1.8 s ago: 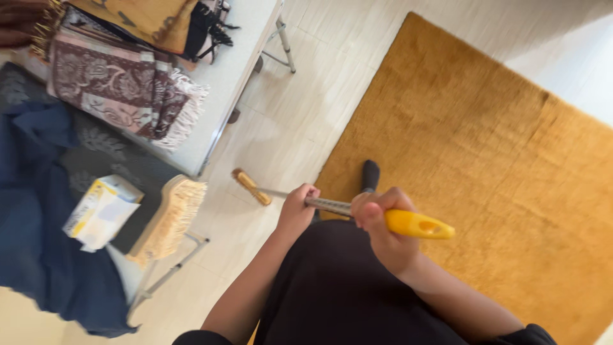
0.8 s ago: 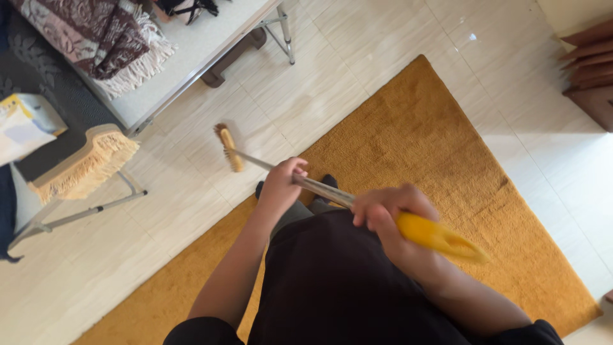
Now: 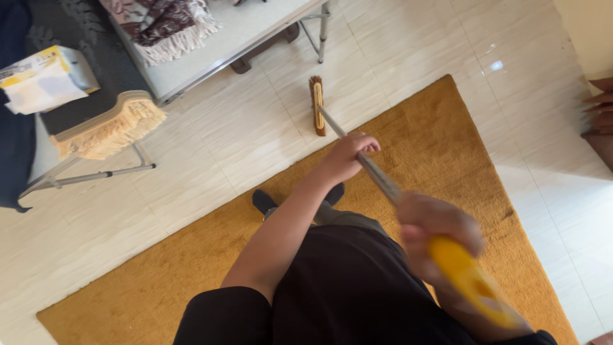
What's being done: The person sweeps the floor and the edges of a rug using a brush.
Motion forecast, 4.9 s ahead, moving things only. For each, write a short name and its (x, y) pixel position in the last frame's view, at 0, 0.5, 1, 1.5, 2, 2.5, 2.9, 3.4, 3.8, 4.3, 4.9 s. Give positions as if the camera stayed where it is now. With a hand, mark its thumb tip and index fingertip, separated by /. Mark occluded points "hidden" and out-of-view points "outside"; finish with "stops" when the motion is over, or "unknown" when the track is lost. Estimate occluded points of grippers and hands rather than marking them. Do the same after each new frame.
long broom with metal pole and yellow grip: (369, 166) (332, 141) (315, 127) (310, 121) (296, 120) (277, 133) (254, 146) (259, 161) (287, 167) (341, 157) (382, 178)
dark brown plastic stool: (262, 48) (262, 48) (262, 48) (276, 22) (277, 20) (262, 31) (231, 49) (202, 74) (207, 78) (235, 78) (248, 65)
left hand: (372, 154)/(379, 153) (335, 136)/(334, 141) (319, 148)/(318, 151) (319, 153)/(319, 150) (317, 159)/(306, 149) (302, 168)/(290, 163) (285, 175)/(272, 172) (291, 184)/(278, 181) (307, 191)/(310, 172) (367, 211)/(379, 183) (413, 207)/(415, 200)
right hand: (408, 229)/(422, 226) (370, 254)/(372, 224) (325, 232)/(344, 195) (329, 220)/(338, 194) (316, 223)/(322, 189) (309, 235)/(307, 198) (299, 239)/(290, 202) (311, 242)/(301, 208) (347, 238)/(339, 214) (428, 229)/(420, 207) (483, 270)/(471, 234)

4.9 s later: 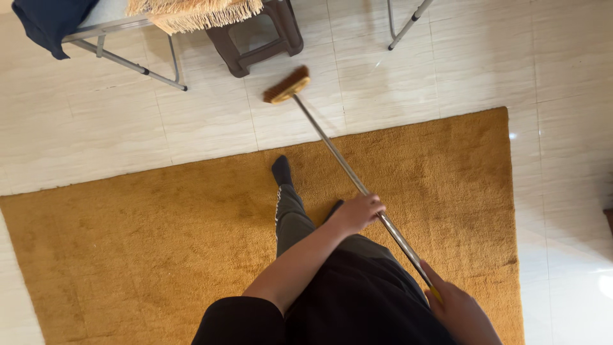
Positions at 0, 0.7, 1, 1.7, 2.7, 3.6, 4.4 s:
long broom with metal pole and yellow grip: (356, 183) (346, 144) (347, 143) (284, 81) (320, 131) (229, 108) (239, 144)
dark brown plastic stool: (254, 34) (243, 37) (243, 39) (221, 44) stops
left hand: (379, 219)/(382, 212) (361, 175)/(363, 171) (359, 172)/(362, 169) (304, 121)/(302, 114) (341, 142)/(318, 142) (267, 120)/(249, 113) (261, 147)/(248, 138)
right hand: (425, 294)/(424, 258) (400, 236)/(399, 207) (397, 233)/(396, 206) (306, 185)/(316, 164) (342, 217)/(329, 222) (179, 144)/(171, 149) (238, 168)/(235, 168)

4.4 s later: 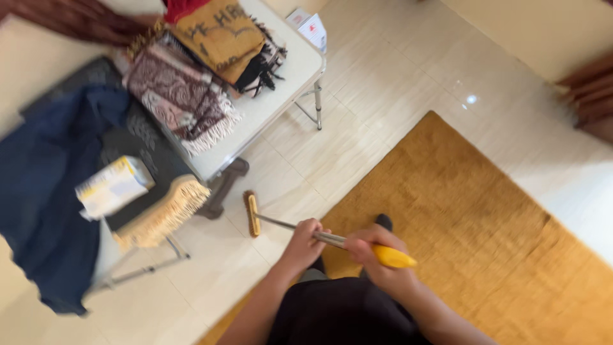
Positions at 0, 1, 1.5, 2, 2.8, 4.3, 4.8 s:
long broom with metal pole and yellow grip: (326, 238) (444, 220) (363, 297) (384, 300) (385, 279) (410, 232) (419, 248)
left hand: (329, 236)/(317, 237) (436, 206)/(430, 223) (357, 270)/(360, 284) (386, 263)/(386, 281) (375, 252)/(374, 269) (405, 205)/(402, 214) (424, 236)/(409, 245)
right hand: (356, 241)/(352, 244) (512, 229)/(517, 219) (385, 334)/(407, 327) outside (417, 318)/(441, 305) (437, 262)/(466, 255) (487, 281)/(498, 273)

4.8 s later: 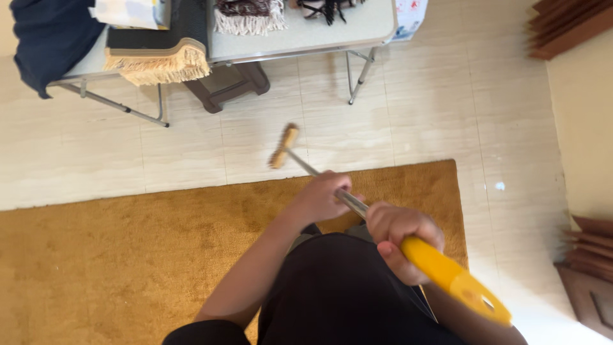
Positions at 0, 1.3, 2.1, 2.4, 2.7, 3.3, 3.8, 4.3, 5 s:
long broom with metal pole and yellow grip: (351, 200) (415, 213) (395, 215) (331, 211) (317, 200) (266, 202) (251, 169) (242, 118) (220, 101)
dark brown plastic stool: (228, 84) (228, 84) (228, 84) (228, 84) (228, 84) (228, 84) (228, 84) (228, 52) (214, 46)
left hand: (361, 207)/(343, 205) (417, 200)/(408, 200) (384, 208)/(369, 218) (336, 202)/(328, 208) (336, 186)/(333, 190) (294, 188)/(287, 191) (267, 146)/(259, 160) (254, 105)/(251, 112) (228, 88)/(224, 95)
right hand: (382, 243)/(396, 245) (426, 255)/(452, 264) (445, 241)/(459, 257) (346, 236)/(364, 251) (284, 244)/(309, 254) (227, 286)/(231, 274) (250, 254)/(264, 233) (243, 172)/(240, 162) (219, 150)/(217, 142)

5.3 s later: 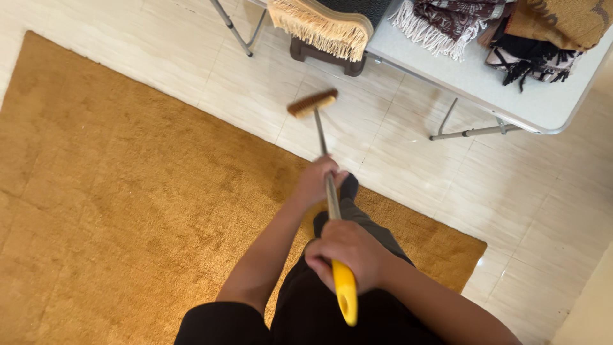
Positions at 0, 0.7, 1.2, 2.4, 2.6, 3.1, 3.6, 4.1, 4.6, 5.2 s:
long broom with metal pole and yellow grip: (331, 194) (277, 213) (328, 258) (471, 344) outside outside (465, 277) (482, 275) (516, 278) (478, 230)
left hand: (346, 174)/(333, 178) (292, 192)/(281, 200) (339, 244)/(332, 247) (446, 308)/(426, 304) (470, 320)/(456, 323) outside (436, 249)/(423, 249) (464, 255)/(447, 257) (460, 263)/(461, 257) (456, 229)/(443, 225)
right hand: (314, 264)/(315, 262) (283, 260)/(284, 264) (321, 315)/(332, 333) outside outside outside outside (535, 328)/outside outside (530, 253)/(546, 272)

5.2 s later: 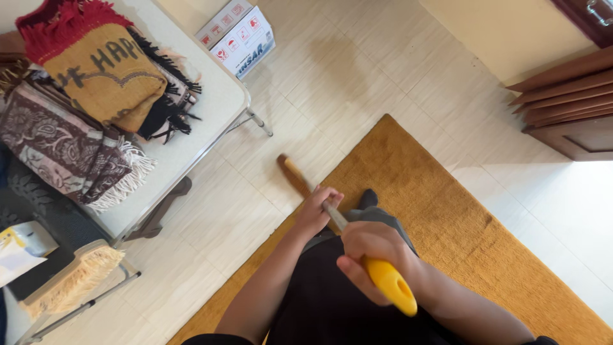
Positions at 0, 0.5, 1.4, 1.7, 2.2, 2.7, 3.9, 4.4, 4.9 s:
long broom with metal pole and yellow grip: (334, 215) (409, 186) (495, 121) (528, 117) (487, 151) (544, 109) (414, 77) (362, 93) (442, 108)
left hand: (342, 195)/(336, 201) (392, 186)/(388, 181) (455, 116)/(452, 122) (489, 119)/(477, 131) (454, 152)/(453, 157) (500, 108)/(492, 114) (378, 91)/(385, 92) (343, 105)/(349, 99) (406, 130)/(415, 129)
right hand: (339, 259)/(357, 259) (529, 222)/(520, 205) (606, 108)/outside outside (578, 128)/(583, 126) outside (508, 65)/(515, 59) (402, 99)/(408, 93) outside

